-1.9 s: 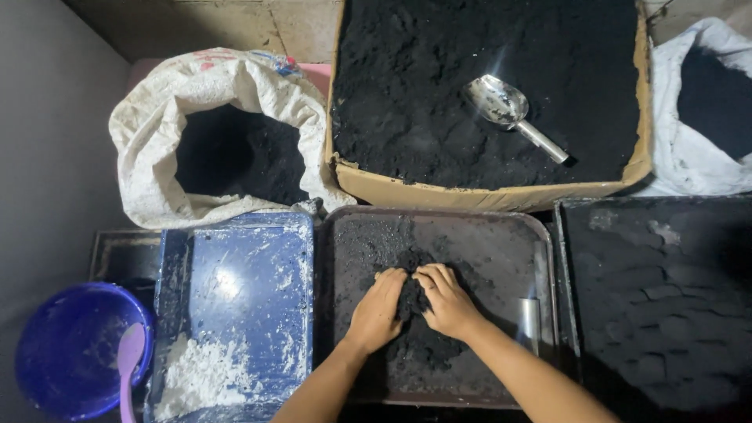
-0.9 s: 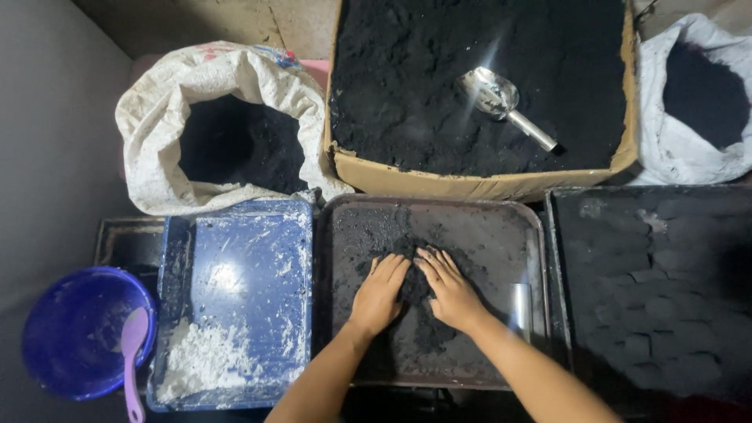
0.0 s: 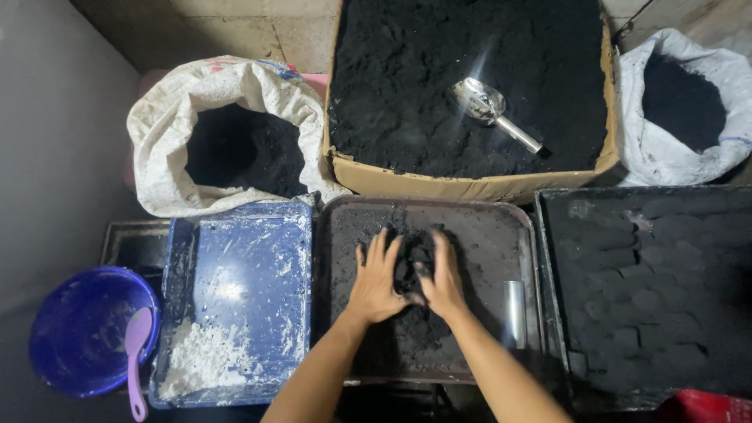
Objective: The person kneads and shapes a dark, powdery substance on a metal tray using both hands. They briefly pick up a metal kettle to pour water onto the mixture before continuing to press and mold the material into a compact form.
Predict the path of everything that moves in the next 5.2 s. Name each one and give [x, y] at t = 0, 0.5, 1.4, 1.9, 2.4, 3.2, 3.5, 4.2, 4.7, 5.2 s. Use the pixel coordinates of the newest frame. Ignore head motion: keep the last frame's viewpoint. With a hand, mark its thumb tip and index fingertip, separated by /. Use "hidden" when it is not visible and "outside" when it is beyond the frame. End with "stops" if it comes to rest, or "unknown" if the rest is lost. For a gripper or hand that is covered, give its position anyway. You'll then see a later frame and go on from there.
pile of damp black powder mixture: [411, 273] [406, 273] [410, 284] [414, 287] [409, 275] [407, 282] [408, 285] [408, 280] [403, 288] [403, 285]
left hand: [430, 306]/[401, 237] [405, 267]/[402, 270] [410, 328]/[408, 272] [396, 297]/[407, 262] [403, 299]/[364, 263] [381, 247]/[377, 220] [389, 239]/[380, 216] [400, 285]/[400, 254] [398, 307]/[396, 261] [387, 306]/[393, 264]
right hand: [417, 262]/[433, 232] [412, 269]/[414, 266] [427, 315]/[415, 278] [429, 287]/[414, 270] [437, 297]/[461, 273] [426, 235]/[420, 213] [394, 234]/[383, 218] [411, 293]/[409, 258] [416, 294]/[404, 262] [414, 301]/[407, 262]

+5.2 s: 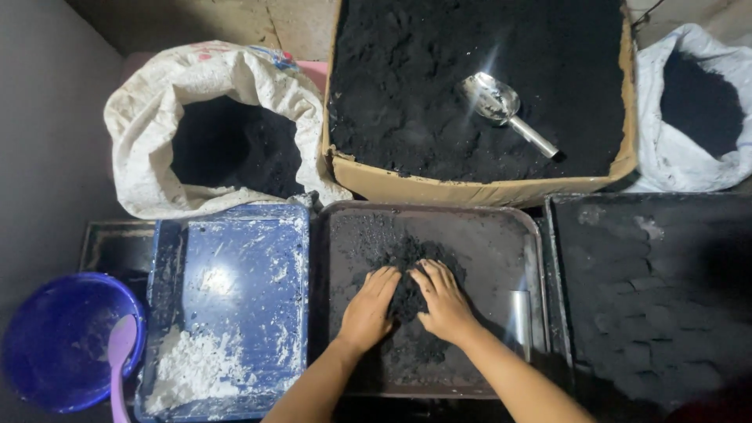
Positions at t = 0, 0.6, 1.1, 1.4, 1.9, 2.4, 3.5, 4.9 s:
pile of damp black powder mixture: [408, 296] [409, 299] [411, 287] [414, 280] [418, 278] [414, 287] stops
left hand: [390, 318]/[399, 275] [395, 335]/[396, 279] [423, 309]/[403, 264] [416, 295]/[409, 272] [402, 287]/[408, 261] [398, 291]/[400, 278] [401, 283]/[405, 278] [404, 301]/[397, 263]
right hand: [418, 311]/[413, 271] [426, 301]/[414, 271] [404, 297]/[408, 267] [412, 283]/[420, 275] [426, 259]/[430, 254] [426, 281]/[425, 270] [426, 278]/[421, 263] [426, 292]/[408, 267]

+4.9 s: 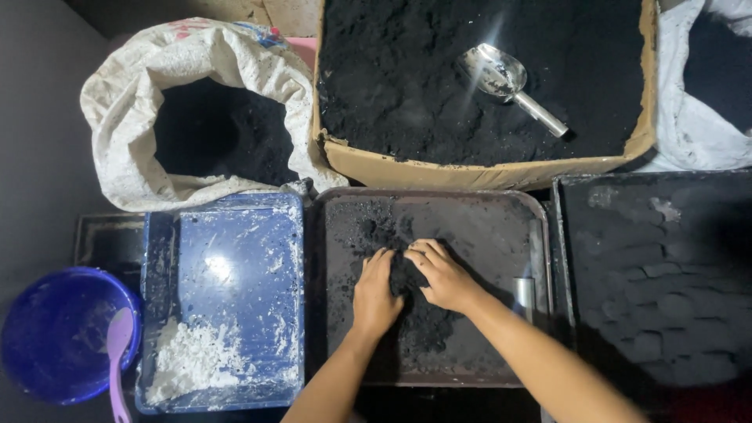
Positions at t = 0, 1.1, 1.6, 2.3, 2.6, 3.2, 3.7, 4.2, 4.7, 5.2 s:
left hand: [399, 291]/[392, 252] [417, 301]/[399, 257] [406, 289]/[401, 254] [394, 290]/[403, 272] [411, 356]/[389, 274] [400, 374]/[381, 307] [408, 332]/[369, 264] [405, 279]/[400, 236] [415, 310]/[382, 251] [388, 295]/[393, 254]
right hand: [423, 281]/[403, 256] [410, 284]/[411, 252] [411, 259]/[415, 248] [410, 293]/[415, 268] [421, 357]/[424, 298] [442, 366]/[424, 319] [431, 317]/[436, 276] [421, 255]/[419, 221] [410, 297]/[391, 257] [412, 278]/[402, 260]

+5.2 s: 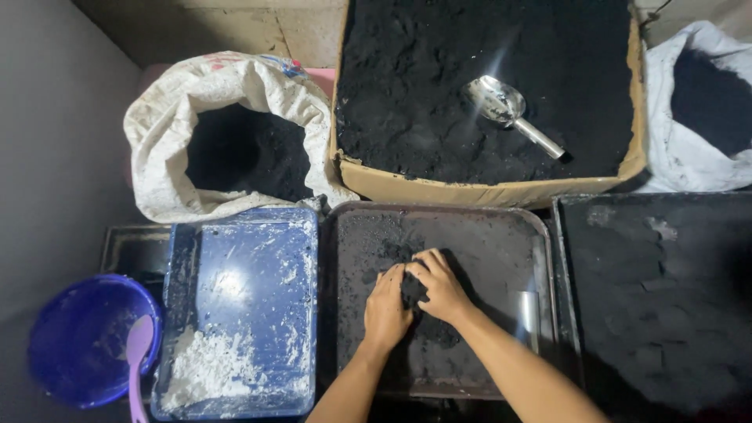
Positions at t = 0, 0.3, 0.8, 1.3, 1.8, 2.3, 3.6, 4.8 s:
left hand: [398, 306]/[403, 266] [414, 338]/[398, 275] [418, 311]/[408, 270] [412, 293]/[414, 270] [446, 331]/[387, 285] [407, 297]/[399, 261] [425, 346]/[381, 279] [422, 337]/[404, 275]
right hand: [421, 290]/[411, 273] [426, 315]/[411, 271] [408, 302]/[415, 268] [419, 266]/[427, 273] [394, 239]/[381, 221] [436, 276]/[433, 251] [413, 331]/[425, 258] [420, 309]/[422, 275]

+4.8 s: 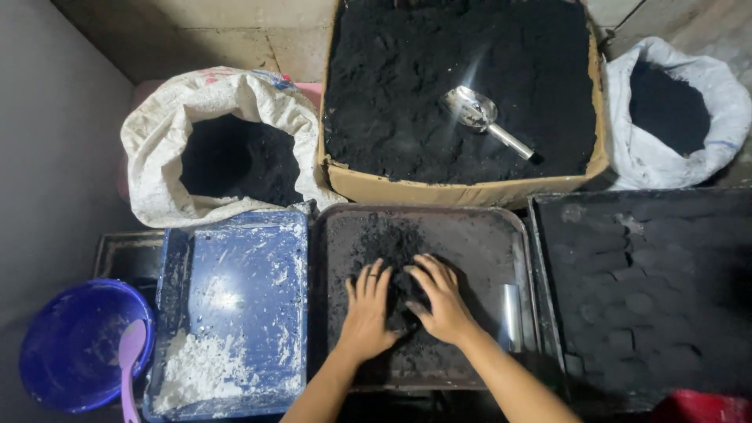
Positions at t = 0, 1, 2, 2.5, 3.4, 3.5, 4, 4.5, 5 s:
pile of damp black powder mixture: [402, 288] [407, 280] [403, 280] [404, 289] [398, 277] [401, 276] [403, 271] [403, 279] [404, 282]
left hand: [409, 329]/[390, 269] [402, 245]/[386, 222] [398, 286]/[404, 262] [392, 310]/[402, 264] [417, 334]/[369, 280] [420, 321]/[386, 266] [410, 297]/[399, 269] [426, 326]/[383, 277] [401, 284]/[385, 248]
right hand: [406, 300]/[407, 269] [424, 244]/[427, 218] [419, 279]/[409, 260] [418, 297]/[411, 263] [422, 291]/[445, 260] [413, 282]/[427, 251] [406, 265]/[410, 270] [422, 249]/[420, 228] [414, 265]/[400, 249]

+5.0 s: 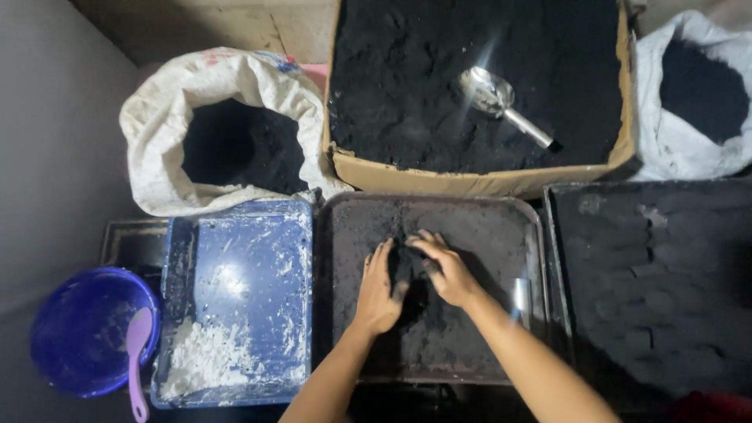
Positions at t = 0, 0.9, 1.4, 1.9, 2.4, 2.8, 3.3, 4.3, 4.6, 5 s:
pile of damp black powder mixture: [411, 276] [414, 269] [413, 272] [416, 275] [413, 282] [408, 286] [406, 291] [415, 290] [409, 285] [407, 285]
left hand: [408, 279]/[392, 240] [409, 274]/[400, 247] [428, 317]/[387, 261] [417, 267]/[397, 230] [432, 308]/[407, 254] [434, 328]/[383, 265] [435, 314]/[385, 272] [436, 333]/[384, 277] [426, 310]/[390, 275] [418, 305]/[390, 273]
right hand: [422, 259]/[408, 242] [421, 273]/[428, 246] [429, 311]/[435, 265] [419, 251]/[416, 224] [420, 266]/[412, 247] [405, 281]/[400, 249] [399, 287]/[395, 267] [438, 296]/[434, 279] [410, 298]/[414, 279] [410, 304]/[413, 279]

